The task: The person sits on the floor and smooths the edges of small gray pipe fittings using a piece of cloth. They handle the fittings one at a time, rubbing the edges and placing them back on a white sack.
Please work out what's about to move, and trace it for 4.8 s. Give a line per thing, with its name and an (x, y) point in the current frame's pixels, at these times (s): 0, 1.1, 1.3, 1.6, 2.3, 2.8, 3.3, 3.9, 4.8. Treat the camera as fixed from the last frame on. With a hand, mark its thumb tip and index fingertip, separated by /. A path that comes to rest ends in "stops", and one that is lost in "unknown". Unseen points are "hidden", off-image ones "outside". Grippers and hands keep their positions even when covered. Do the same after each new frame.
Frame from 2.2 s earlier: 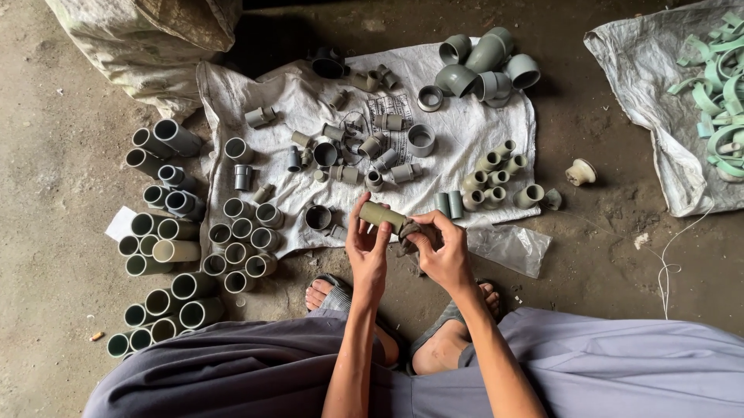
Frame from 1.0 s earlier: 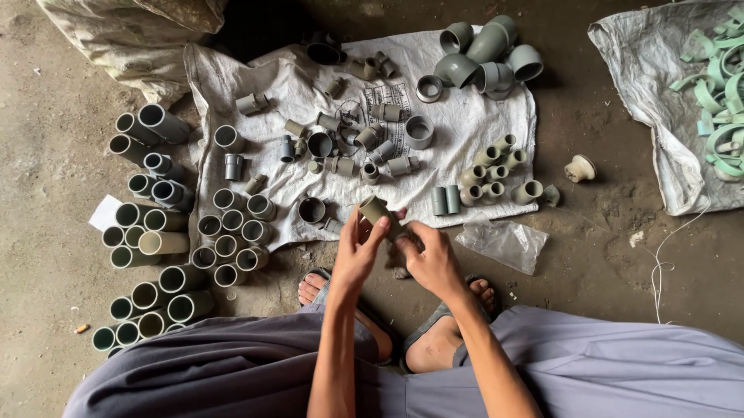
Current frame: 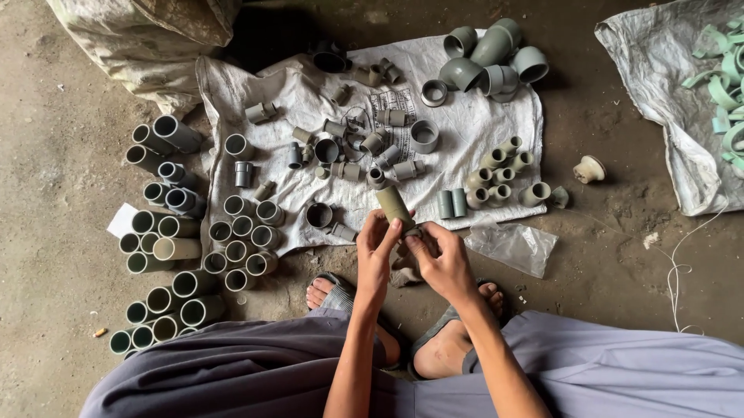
narrow olive straight pipe coupling: (395, 209) (391, 216) (385, 219) (394, 222) (394, 225) (388, 218) (399, 225) (365, 211) (396, 222)
gray-brown cloth rag: (408, 259) (405, 261) (404, 261) (407, 263) (412, 273) (411, 276) (411, 283) (417, 262) (415, 257)
left hand: (403, 219)/(404, 210) (385, 216)/(374, 200) (374, 214)/(372, 205) (386, 221)/(383, 212) (402, 229)/(396, 197) (390, 222)/(367, 196) (390, 231)/(385, 211) (361, 218)/(355, 202) (395, 224)/(386, 206)
right hand: (398, 238)/(400, 247) (413, 240)/(414, 225) (413, 238)/(409, 226) (411, 246)/(410, 240) (410, 244)/(408, 247) (405, 239)/(407, 233) (409, 246)/(402, 252) (427, 234)/(419, 234) (419, 237)/(420, 227)

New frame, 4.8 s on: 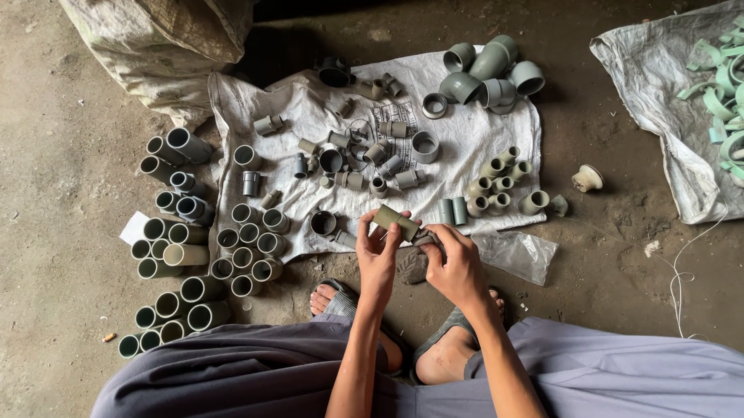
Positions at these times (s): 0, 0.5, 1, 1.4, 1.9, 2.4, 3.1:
gray-brown cloth rag: (415, 258) (418, 282) (421, 275) (414, 275) (407, 285) (400, 286) (412, 288)
left hand: (396, 226)/(387, 210) (410, 236)/(402, 201) (400, 231)/(400, 207) (400, 225)/(389, 206) (400, 227)/(385, 202) (407, 242)/(391, 207) (400, 239)/(393, 207)
right hand: (419, 238)/(420, 229) (425, 250)/(418, 250) (413, 253)/(409, 251) (412, 244)/(412, 246) (415, 242)/(412, 251) (420, 246)/(410, 251) (412, 263)/(399, 260)

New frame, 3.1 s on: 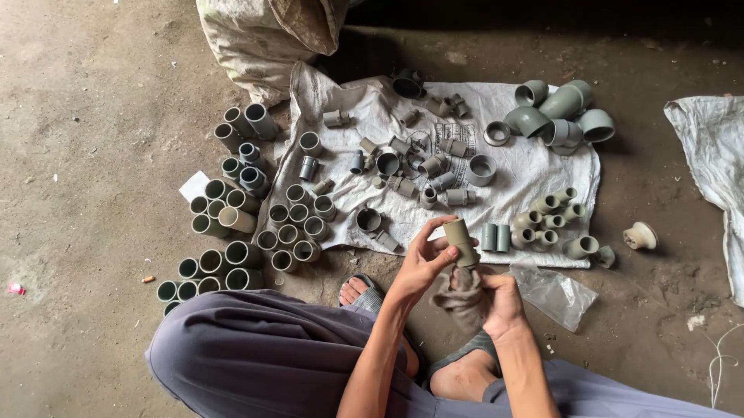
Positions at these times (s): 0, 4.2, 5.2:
narrow olive straight pipe coupling: (462, 243) (477, 231) (477, 231)
gray-brown cloth rag: (462, 297) (659, 245) (532, 257)
wide olive-gray stepped reducer fitting: (312, 144) (389, 85) (505, 239)
left hand: (461, 248)/(457, 217) (376, 83)/(386, 96) (488, 231)/(494, 200)
right hand: (467, 273)/(454, 268) outside/(725, 232) (525, 232)/(535, 225)

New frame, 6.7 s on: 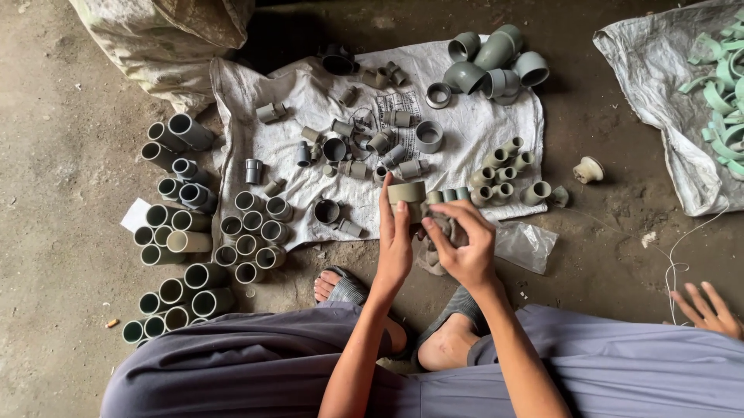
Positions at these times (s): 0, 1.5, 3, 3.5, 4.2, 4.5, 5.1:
gray-brown cloth rag: (438, 240) (443, 241) (446, 234) (451, 226) (441, 230) (449, 223) (467, 219)
wide olive-gray stepped reducer fitting: (407, 201) (411, 209) (422, 207) (429, 210) (417, 207) (426, 202) (427, 203)
left hand: (398, 203)/(386, 173) (404, 211)/(396, 184) (423, 212)/(401, 172) (435, 225)/(410, 185) (408, 217)/(396, 198) (425, 217)/(407, 178) (418, 218)/(400, 177)
right hand: (423, 219)/(429, 210) (429, 222)/(431, 217) (440, 208)/(443, 203) (447, 203)/(451, 200) (443, 205)/(445, 203) (438, 206)/(443, 200) (470, 187)/(472, 186)

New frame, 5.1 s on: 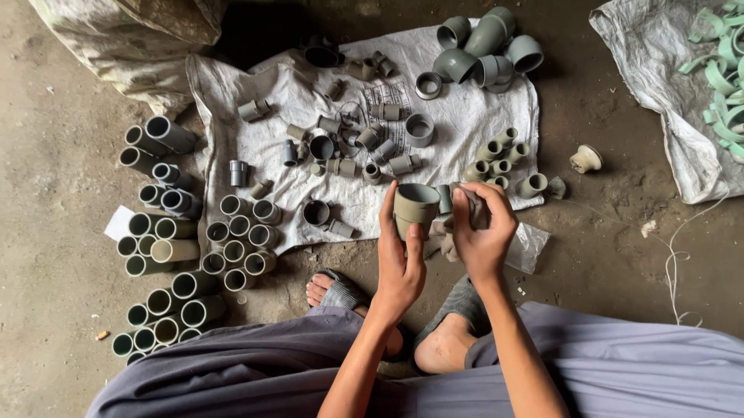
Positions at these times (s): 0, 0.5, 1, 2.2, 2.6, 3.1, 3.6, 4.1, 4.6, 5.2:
gray-brown cloth rag: (458, 224) (446, 224) (457, 232) (439, 238) (429, 244) (439, 236) (438, 238) (431, 240) (443, 235) (442, 228)
left hand: (405, 225)/(385, 181) (410, 225)/(388, 187) (391, 226)/(386, 186) (399, 220)/(403, 190) (401, 217)/(389, 188) (424, 224)/(400, 188) (408, 217)/(404, 192) (403, 215)/(410, 194) (423, 225)/(411, 191) (421, 224)/(384, 185)
right hand: (460, 189)/(462, 189) (432, 203)/(433, 202) (454, 207)/(453, 201) (441, 203)/(443, 200) (422, 210)/(426, 207) (443, 199)/(444, 194) (447, 196)/(444, 192) (432, 207)/(431, 202) (438, 205)/(437, 201) (444, 202)/(445, 198)

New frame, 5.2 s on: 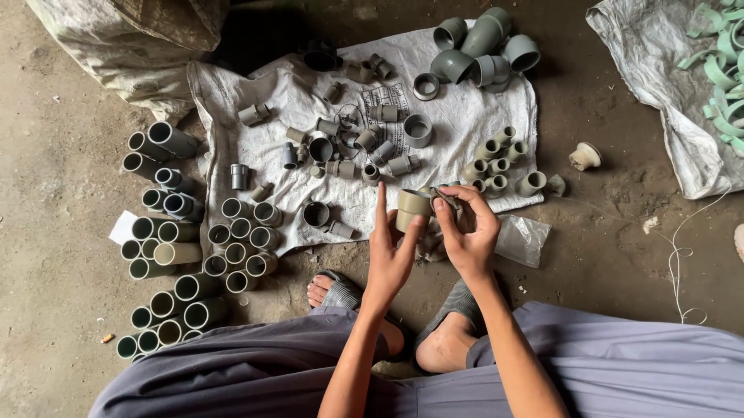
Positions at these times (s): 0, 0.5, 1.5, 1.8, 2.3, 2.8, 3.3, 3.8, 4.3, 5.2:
gray-brown cloth rag: (437, 225) (430, 235) (437, 232) (427, 239) (437, 234) (442, 230) (436, 234) stops
left hand: (417, 222)/(379, 184) (390, 218)/(395, 194) (423, 223)/(406, 189) (394, 216)/(386, 184) (430, 227)/(396, 188) (419, 224)/(381, 182) (401, 219)/(406, 217) (396, 215)/(411, 204) (412, 218)/(404, 191) (399, 217)/(403, 193)
right hand: (438, 200)/(440, 195) (417, 218)/(422, 214) (436, 199)/(436, 197) (418, 211)/(424, 210) (438, 199)/(438, 198) (438, 198)/(440, 196) (442, 197)/(444, 195) (428, 205)/(429, 204) (436, 201)/(441, 199) (439, 203)/(440, 200)

